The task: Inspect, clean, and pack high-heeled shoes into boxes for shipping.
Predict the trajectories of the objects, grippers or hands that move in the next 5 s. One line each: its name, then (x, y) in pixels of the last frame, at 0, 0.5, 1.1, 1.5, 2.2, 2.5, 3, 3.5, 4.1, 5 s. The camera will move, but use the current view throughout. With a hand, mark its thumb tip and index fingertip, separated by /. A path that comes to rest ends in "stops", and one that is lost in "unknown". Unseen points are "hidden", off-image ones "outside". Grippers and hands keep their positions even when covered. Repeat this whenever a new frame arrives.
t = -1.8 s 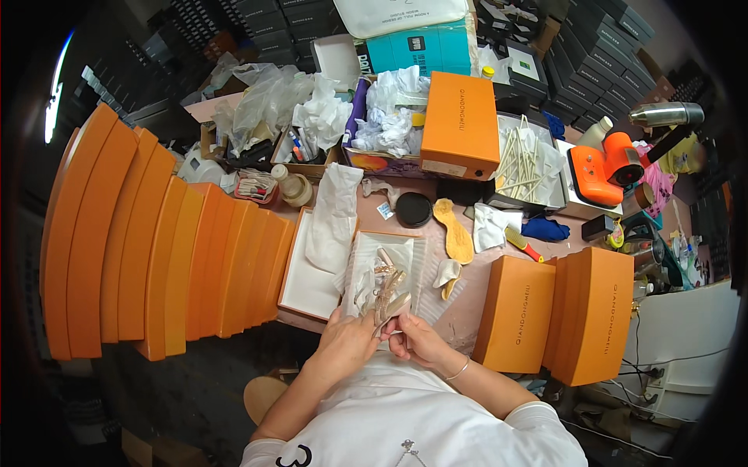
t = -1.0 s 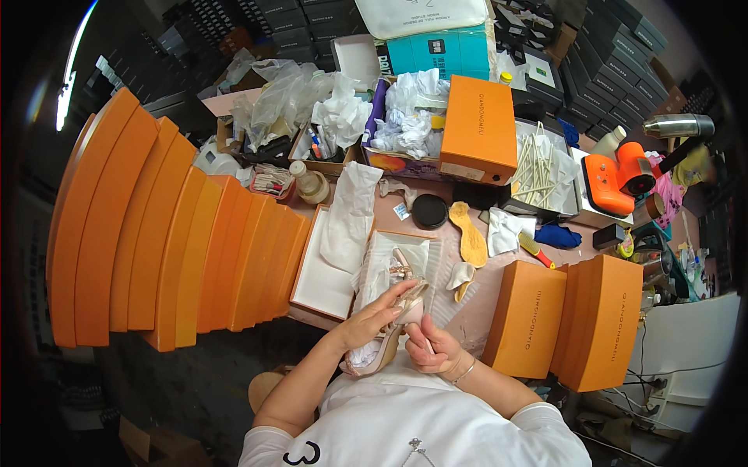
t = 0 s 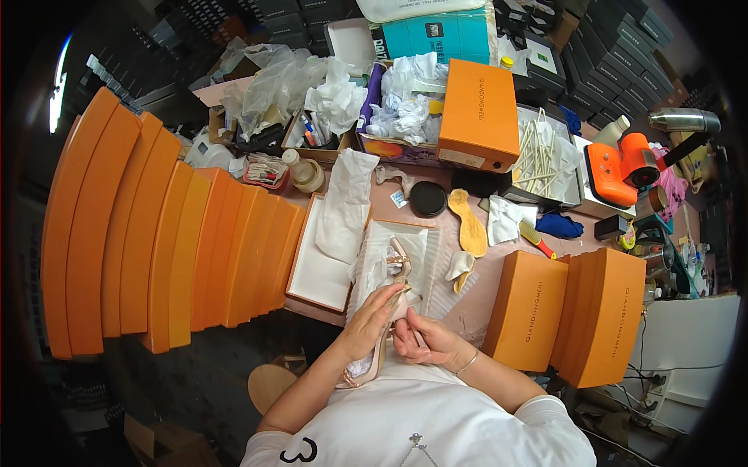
rose-gold high-heeled sandal: (379, 348) (381, 341) (376, 338) (366, 333) (340, 310) (355, 317) (345, 303) (343, 295) (341, 298) (331, 301)
small beige cleaning rag: (393, 176) (393, 176) (393, 176) (393, 176) (396, 179) (402, 204) (355, 256) (308, 164) (301, 163) (297, 170)
left hand: (389, 305)/(402, 285) (390, 299)/(402, 283) (384, 305)/(397, 282) (375, 307)/(379, 271) (353, 280)/(342, 247) (364, 287)/(355, 256) (353, 272)/(335, 238) (350, 270)/(333, 240) (350, 280)/(336, 250) (298, 275)/(292, 264)
right hand: (412, 308)/(408, 337) (408, 306)/(403, 334) (407, 304)/(403, 333) (391, 296)/(388, 329) (409, 183)/(412, 183) (404, 185)/(405, 188) (353, 258)/(354, 251) (304, 160)/(303, 154) (302, 172)/(299, 154) (301, 157)/(302, 153)

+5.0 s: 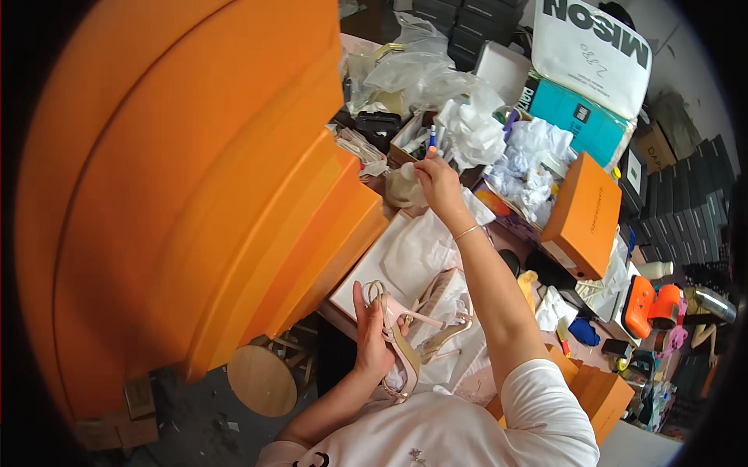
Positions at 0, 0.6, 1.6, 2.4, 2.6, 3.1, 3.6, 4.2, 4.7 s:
rose-gold high-heeled sandal: (396, 342) (425, 393) (428, 395) (422, 393) stops
small beige cleaning rag: (406, 181) (454, 407) (453, 402) (443, 406) (448, 405) (435, 386) (441, 396) (436, 388) (437, 401)
left hand: (372, 303)/(362, 282) (418, 341)/(426, 347) (422, 346)/(426, 350) (408, 345)/(417, 346) (411, 347)/(419, 349) (407, 346)/(414, 349) (407, 347)/(416, 346) (403, 343)/(412, 345) (402, 342)/(409, 344)
right hand: (420, 171)/(421, 166) (439, 375)/(442, 370) (438, 381)/(442, 377) (433, 377)/(436, 373) (435, 375)/(440, 371) (426, 373)/(428, 369) (429, 377)/(430, 373) (424, 374)/(426, 369) (423, 376)/(425, 371)

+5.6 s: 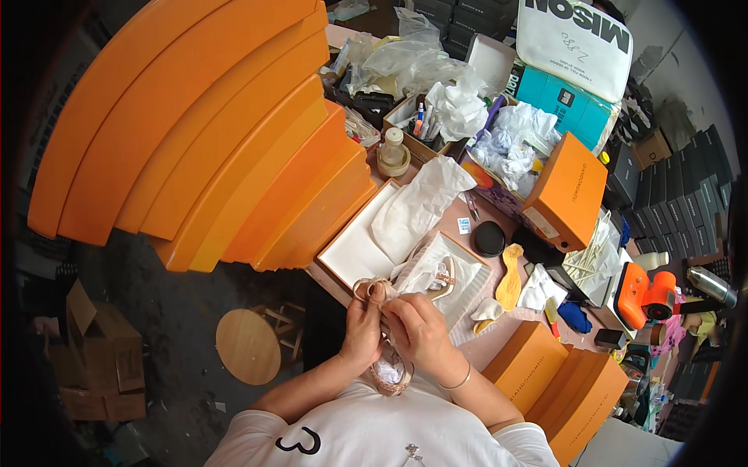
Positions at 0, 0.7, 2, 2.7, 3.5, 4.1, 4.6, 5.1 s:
rose-gold high-heeled sandal: (388, 340) (389, 339) (387, 337) (387, 337) (385, 336) (385, 336) (389, 334) (388, 322)
small beige cleaning rag: (387, 307) (388, 300) (384, 294) (386, 293) (386, 301) (385, 299) (402, 310) (465, 171)
left hand: (375, 283)/(381, 290) (372, 285)/(382, 287) (371, 284)/(382, 288) (370, 284)/(380, 289) (366, 283)/(378, 284) (368, 283)/(378, 285) (369, 279)/(378, 283) (372, 271)/(390, 273)
right hand: (387, 313)/(387, 304) (391, 311)/(391, 302) (387, 308)/(388, 299) (385, 309)/(387, 300) (388, 310)/(389, 302) (387, 310)/(387, 301) (409, 302)/(413, 298) (465, 188)/(468, 184)

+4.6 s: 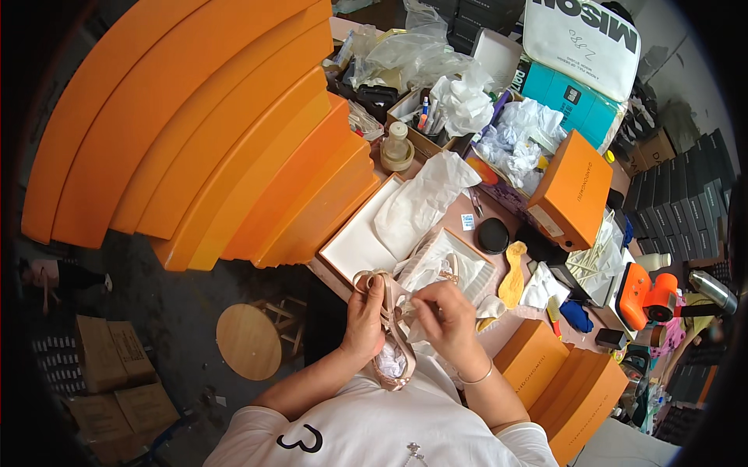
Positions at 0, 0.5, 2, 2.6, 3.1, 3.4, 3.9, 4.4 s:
rose-gold high-heeled sandal: (393, 333) (391, 321) (634, 271) (640, 272) stops
small beige cleaning rag: (407, 309) (487, 170) hidden hidden hidden hidden hidden hidden
left hand: (373, 277)/(382, 281) (376, 269)/(394, 271) (652, 239)/(647, 245) (664, 241)/(656, 246) stops
right hand: (414, 301)/(418, 298) (471, 185)/(474, 180) (629, 284)/(629, 284) stops

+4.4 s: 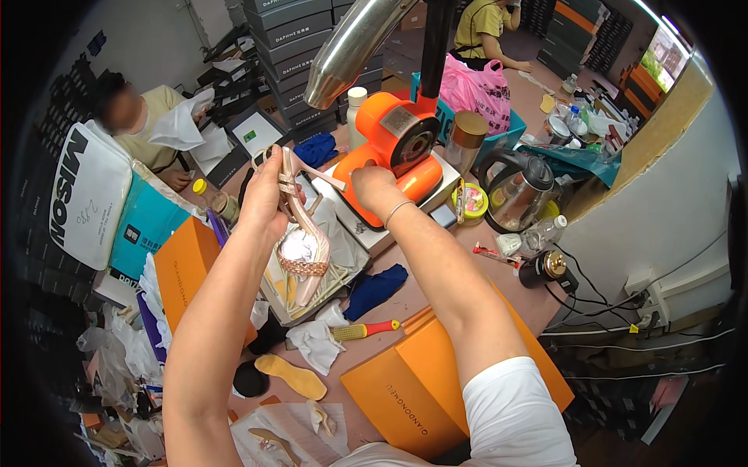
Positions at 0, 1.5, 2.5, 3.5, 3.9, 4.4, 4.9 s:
rose-gold high-heeled sandal: (302, 224) (214, 352) outside (254, 459) outside stops
rose-gold high-heeled sandal: (275, 444) (275, 444) (275, 444) (300, 417) (288, 419) outside outside
left hand: (276, 143)/(288, 162) (183, 297)/(199, 283) outside/(211, 458) (283, 464)/(280, 455) outside outside (268, 458)/(253, 449)
right hand: (364, 187)/(363, 182) (374, 187)/(378, 177) (387, 161)/(402, 153) (303, 428)/(298, 415) (289, 434)/(281, 418) outside outside/(331, 447)

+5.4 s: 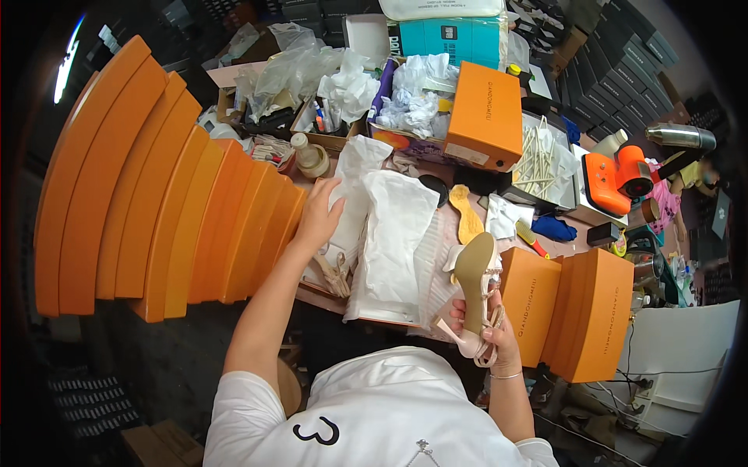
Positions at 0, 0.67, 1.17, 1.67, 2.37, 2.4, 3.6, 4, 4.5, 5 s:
rose-gold high-heeled sandal: (477, 294) (490, 312) (432, 291) (426, 300) (441, 265) (438, 265) (390, 274) (460, 290) (438, 276) (383, 265)
white shoe dust bag: (394, 243) (400, 202) (381, 276) (395, 276) (434, 246) (432, 249) (387, 266) (461, 290) (438, 271) (382, 260)
left hand: (342, 200)/(339, 186) (392, 171)/(394, 167) (362, 315)/(356, 303) (365, 284)/(373, 267) (444, 329)/(461, 315) (449, 330)/(467, 317) (402, 313)/(388, 286) (345, 367)/(345, 363) (348, 324)/(345, 325) (320, 271)/(306, 264)
right hand: (486, 330)/(481, 280) (508, 355)/(479, 311) (455, 280)/(420, 277) (463, 293)/(420, 296) (445, 280)/(427, 269) (441, 277)/(428, 264) (432, 294)/(408, 282) (471, 286)/(469, 271) (439, 272)/(440, 259) (388, 279)/(399, 264)

